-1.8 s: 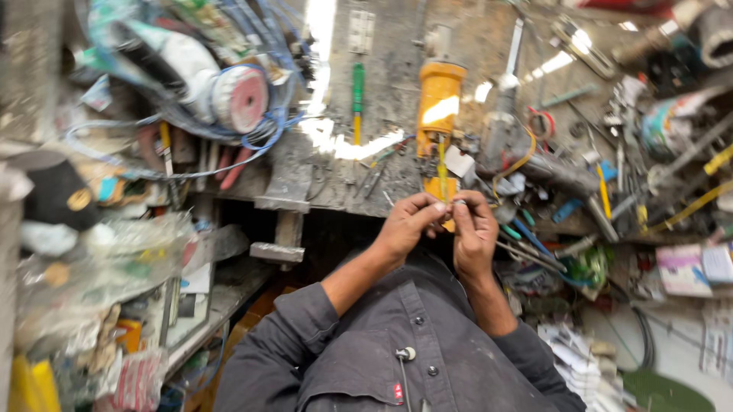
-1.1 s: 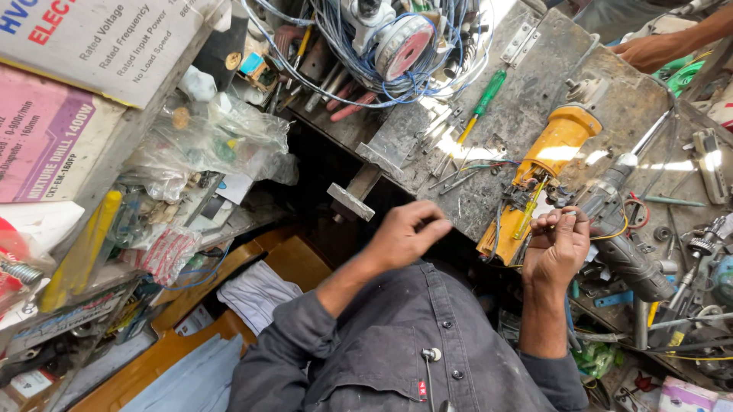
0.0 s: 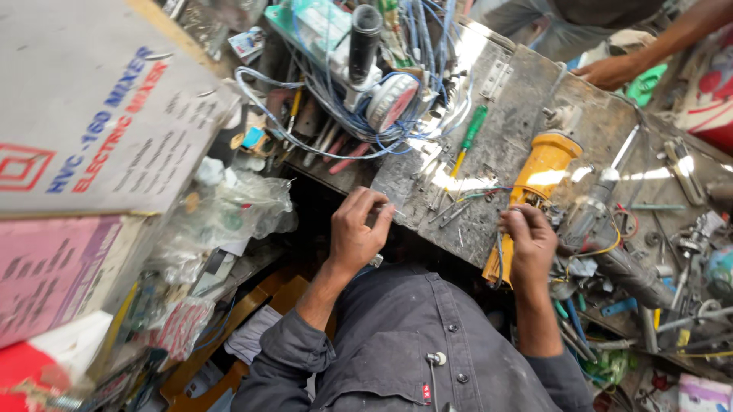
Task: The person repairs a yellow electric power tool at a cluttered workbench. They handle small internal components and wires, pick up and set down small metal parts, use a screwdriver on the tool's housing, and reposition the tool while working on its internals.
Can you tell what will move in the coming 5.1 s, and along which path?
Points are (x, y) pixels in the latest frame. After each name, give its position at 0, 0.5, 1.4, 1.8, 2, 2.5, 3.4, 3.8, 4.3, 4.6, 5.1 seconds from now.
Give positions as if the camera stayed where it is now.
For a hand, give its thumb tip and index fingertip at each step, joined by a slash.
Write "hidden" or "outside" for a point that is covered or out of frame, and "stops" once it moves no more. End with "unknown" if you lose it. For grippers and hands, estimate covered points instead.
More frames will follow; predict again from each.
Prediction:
small carbon brush with metal cap: (511, 211) (474, 211) (504, 213) (510, 213) (517, 217) (540, 230) (544, 231) (583, 259) (589, 294) (592, 299) (595, 289)
left hand: (390, 205)/(384, 204) (390, 190)/(385, 186) (405, 189)/(400, 182) (431, 138)/(429, 115) (480, 39)/(503, 8) (428, 39)/(445, 37) (424, 77)/(457, 46) (468, 188)/(494, 171) (457, 203)/(472, 184) (448, 208)/(460, 191) (461, 220)/(476, 206)
right hand: (515, 212)/(512, 206) (476, 215)/(474, 211) (502, 216)/(502, 213) (508, 218)/(505, 214) (514, 222)/(512, 219) (539, 235)/(536, 229) (544, 235)/(541, 229) (582, 261)/(577, 258) (586, 293)/(581, 290) (589, 300)/(584, 295) (592, 293)/(593, 291)

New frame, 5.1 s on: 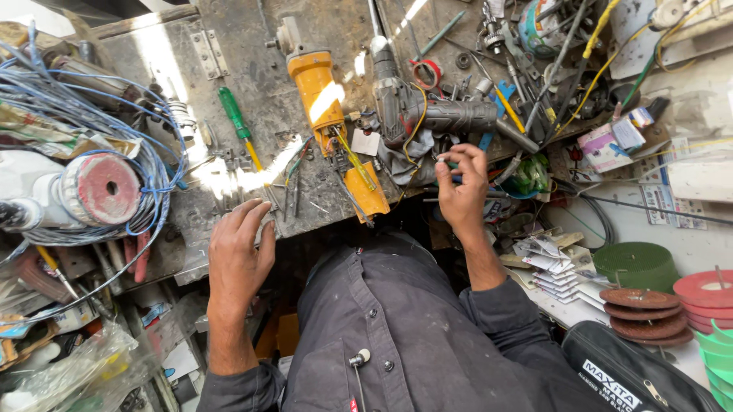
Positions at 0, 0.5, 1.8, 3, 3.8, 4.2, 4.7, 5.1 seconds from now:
small carbon brush with metal cap: (442, 159) (454, 142) hidden (473, 145) hidden hidden hidden (383, 101)
grey cordless drill: (407, 111) (401, 105) (410, 90) (401, 99) (399, 105) stops
grey cloth rag: (410, 156) (410, 156) (479, 83) (462, 106) stops
flat metal file: hidden hidden hidden hidden hidden hidden (514, 66) (347, 159)
left hand: (271, 223)/(268, 202) (424, 139)/(418, 88) (454, 125)/(461, 85) (468, 169)/(447, 132) (417, 189)/(407, 175) (378, 209)/(370, 197) (394, 185)/(375, 155) (332, 192)/(323, 179)
right hand: (441, 165)/(443, 161) (456, 151)/(452, 146) (504, 106)/(507, 101) (473, 148)/(468, 145) (523, 30)/(524, 19) (519, 32)/(515, 28) (544, 48)/(539, 51) (374, 107)/(376, 98)

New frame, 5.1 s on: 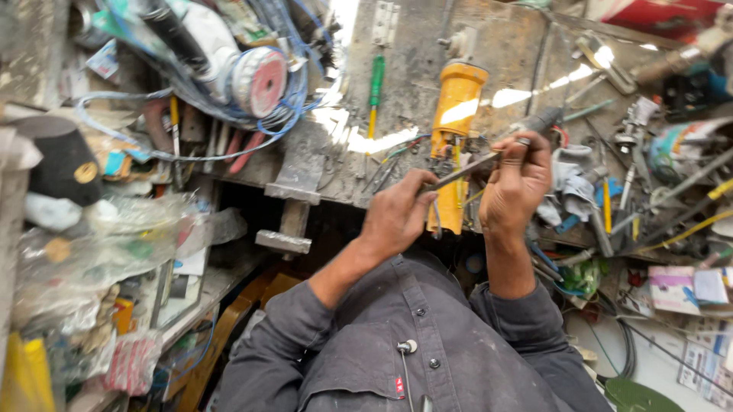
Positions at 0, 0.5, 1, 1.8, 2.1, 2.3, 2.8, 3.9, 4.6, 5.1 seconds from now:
small carbon brush with metal cap: (521, 142) (336, 133) (326, 129) (314, 134) (315, 136) (327, 123) (327, 116) (315, 131) (355, 116) (331, 115)
flat metal file: (460, 173) (309, 142) (308, 145) (307, 145) (306, 145) (308, 142) (308, 141) (302, 142) (311, 137) (311, 136)
left hand: (432, 193)/(431, 178) (297, 157)/(290, 156) stops
right hand: (510, 142)/(515, 136) (340, 137)/(339, 127) (331, 129)/(324, 122) (329, 129)/(316, 129) (336, 131)/(323, 130) (336, 124)/(322, 124) (339, 124)/(322, 121) (325, 132)/(313, 133) (362, 119)/(355, 118) (335, 122)/(333, 114)

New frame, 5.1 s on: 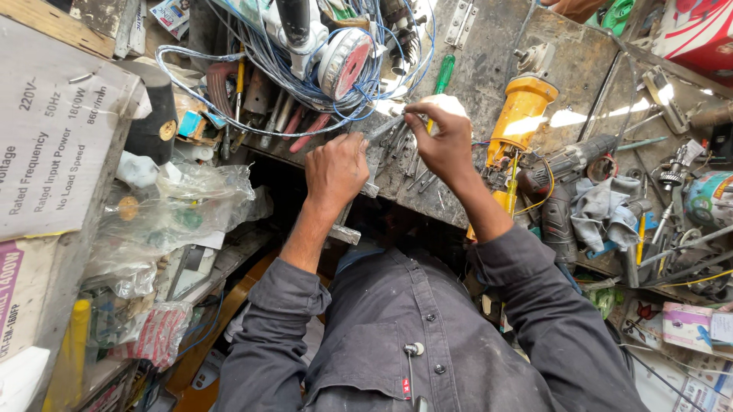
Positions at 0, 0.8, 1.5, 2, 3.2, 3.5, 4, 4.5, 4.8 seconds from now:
small carbon brush with metal cap: (405, 111) (376, 130) (391, 114) (391, 115) (392, 116) (397, 112) stops
right hand: (408, 118)/(408, 110) (387, 131)/(383, 127) (389, 123)/(384, 121) (392, 120)/(385, 119) (393, 124)/(387, 122) (398, 119)/(389, 119) stops

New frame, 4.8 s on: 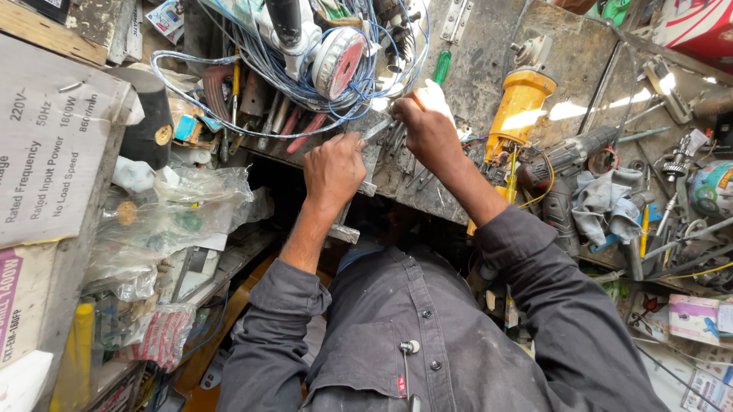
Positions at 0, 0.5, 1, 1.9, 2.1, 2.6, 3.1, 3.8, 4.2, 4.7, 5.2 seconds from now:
small carbon brush with metal cap: (392, 110) (388, 115) (390, 119) (388, 118) (387, 122) (418, 105) (392, 121) (391, 120) (371, 139) (370, 139) (383, 121)
flat metal file: (377, 128) (374, 130) (373, 130) (373, 131) (373, 131) (381, 125) (376, 132) (375, 134) (365, 140) (365, 141) (371, 135)
right hand: (396, 120)/(386, 117) (395, 119)/(390, 108) (392, 124)/(390, 118) (381, 129)/(380, 123) (390, 123)/(391, 118) (421, 109)/(423, 100) (398, 126)/(394, 121) (389, 128)/(382, 126) (392, 127)/(380, 132) (390, 130)/(382, 133) (390, 127)/(386, 117)

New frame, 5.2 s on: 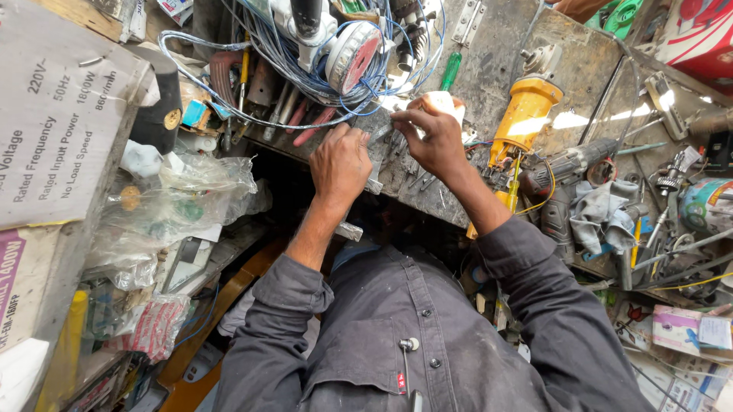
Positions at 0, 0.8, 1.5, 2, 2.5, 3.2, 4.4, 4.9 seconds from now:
small carbon brush with metal cap: (393, 119) (397, 124) (378, 131) (381, 130) (385, 126) (397, 116) (369, 137) (381, 130)
flat metal file: (379, 133) (382, 133) (374, 135) (373, 136) (376, 135) (381, 133) (366, 140) (373, 136)
right hand: (398, 125)/(396, 116) (401, 130)/(398, 123) (389, 128)/(388, 128) (394, 128)/(392, 126) (394, 130)/(394, 126) (391, 125)/(390, 123) (385, 134)/(380, 130) (392, 130)/(389, 127)

